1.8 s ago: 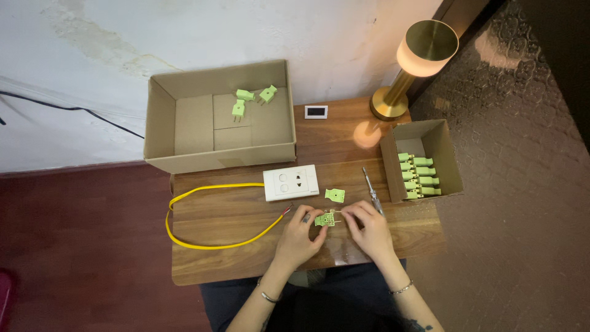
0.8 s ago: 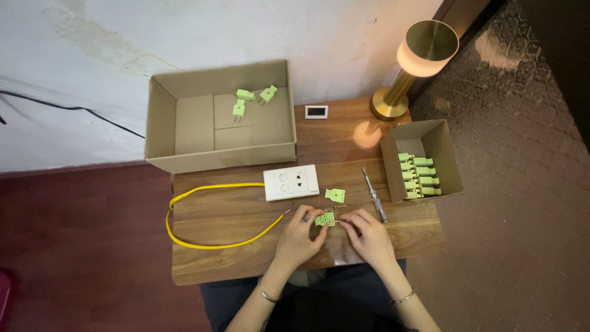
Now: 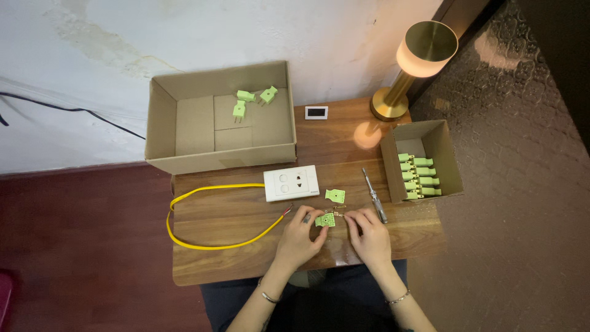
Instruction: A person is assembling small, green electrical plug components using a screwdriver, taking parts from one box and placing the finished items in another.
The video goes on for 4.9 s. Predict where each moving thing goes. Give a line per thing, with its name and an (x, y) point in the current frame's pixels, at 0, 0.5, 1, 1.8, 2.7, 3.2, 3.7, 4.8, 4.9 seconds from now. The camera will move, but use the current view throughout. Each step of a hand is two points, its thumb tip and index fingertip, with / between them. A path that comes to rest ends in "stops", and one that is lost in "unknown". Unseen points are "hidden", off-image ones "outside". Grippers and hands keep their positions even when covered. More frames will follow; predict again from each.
left hand: (325, 229)/(324, 216) (325, 229)/(324, 216) (308, 225)/(310, 215) (283, 235)/(290, 235) (305, 227)/(307, 227) (303, 225)/(307, 226) (307, 226)/(311, 226) stops
right hand: (348, 218)/(346, 218) (342, 223)/(339, 221) (333, 228)/(332, 223) (333, 227)/(332, 217) (334, 229)/(332, 220) (334, 229)/(332, 219) (333, 229)/(332, 219) (345, 216)/(345, 214) (346, 217)/(345, 215)

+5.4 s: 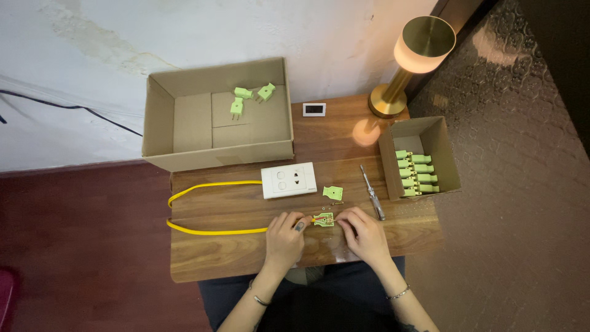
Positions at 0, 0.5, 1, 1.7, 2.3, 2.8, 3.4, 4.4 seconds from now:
right hand: (339, 222)/(336, 221) (339, 223)/(336, 223) (335, 225)/(332, 224) (332, 225)/(330, 222) (342, 209)/(340, 208) (343, 205)/(342, 204) (341, 216)/(338, 216) (341, 215)/(336, 215)

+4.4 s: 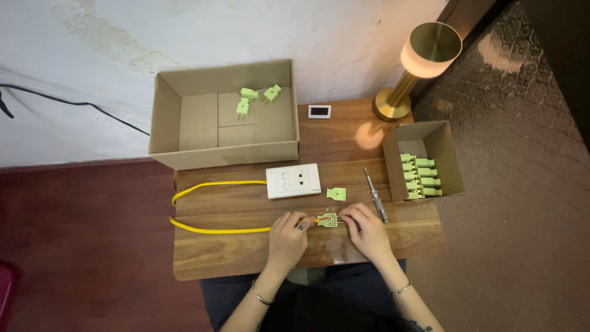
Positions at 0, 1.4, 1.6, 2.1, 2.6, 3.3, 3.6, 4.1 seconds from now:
right hand: (344, 217)/(340, 217) (336, 225)/(334, 219) (335, 226)/(334, 219) (335, 223)/(334, 216) (336, 221)/(335, 216) (341, 198)/(342, 184) (340, 199)/(341, 185) (337, 221)/(336, 217)

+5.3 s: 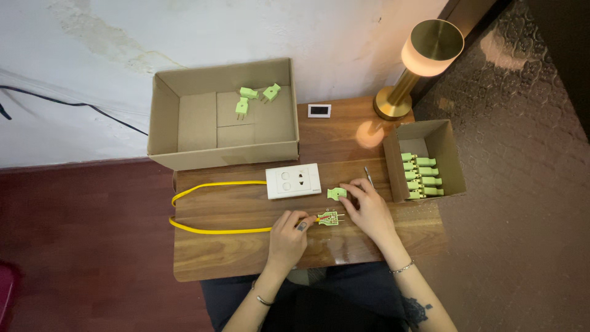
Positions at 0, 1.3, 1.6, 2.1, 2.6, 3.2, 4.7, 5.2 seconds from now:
green plug cover: (336, 194) (340, 199) (337, 218) (330, 223) (330, 223) (329, 223) (333, 223) (328, 226)
left hand: (311, 221)/(313, 220) (312, 223)/(313, 222) (312, 224)/(314, 223) (313, 223)/(313, 223) (312, 223)/(313, 224) (317, 227)/(317, 222) (325, 229)/(327, 221) (323, 232)/(324, 232)
right hand: (342, 200)/(341, 188) (342, 209)/(340, 193) (339, 228)/(337, 210) (332, 232)/(329, 216) (332, 232)/(328, 215) (332, 231)/(329, 218) (336, 231)/(334, 222) (334, 236)/(336, 231)

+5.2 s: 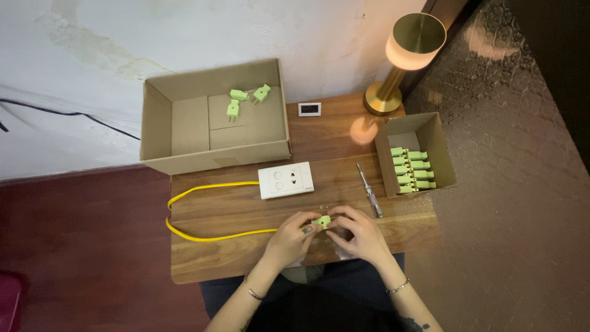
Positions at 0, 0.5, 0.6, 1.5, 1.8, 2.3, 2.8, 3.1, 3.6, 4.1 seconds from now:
left hand: (316, 229)/(318, 230) (317, 223)/(318, 221) (315, 214)/(317, 212) (315, 215)/(311, 213) (319, 229)/(315, 223) (319, 231)/(316, 225) (318, 233)/(317, 225) (319, 236)/(317, 231) (317, 235)/(316, 227) (318, 233)/(319, 226)

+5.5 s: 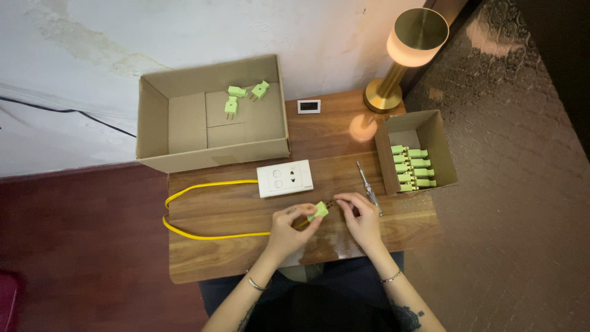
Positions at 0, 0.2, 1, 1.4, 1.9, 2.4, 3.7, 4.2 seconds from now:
green plug base shell: (318, 211) (318, 204) (326, 210) (327, 210) (327, 210) (331, 208) (321, 201) (322, 201)
green plug cover: (319, 212) (320, 205) (327, 209) (328, 209) (328, 209) (332, 207) (322, 200) (322, 200)
yellow cable: (175, 231) (176, 231) (177, 245) (177, 245) (177, 243) (176, 246) stops
clear-handled screwdriver: (369, 188) (369, 188) (369, 188) (369, 188) (369, 188) (369, 188) (362, 213) (358, 216)
left hand: (321, 220)/(317, 213) (319, 213)/(314, 206) (320, 208)/(320, 211) (321, 208)/(321, 211) (320, 207)/(327, 208) (332, 216)/(333, 207) (323, 207)/(323, 204) (323, 207)/(324, 204)
right hand: (339, 201)/(335, 199) (344, 199)/(336, 197) (333, 215)/(330, 212) (332, 214)/(331, 213) (338, 207)/(335, 198) (336, 205)/(335, 205) (373, 224)/(371, 212) (369, 225)/(366, 215)

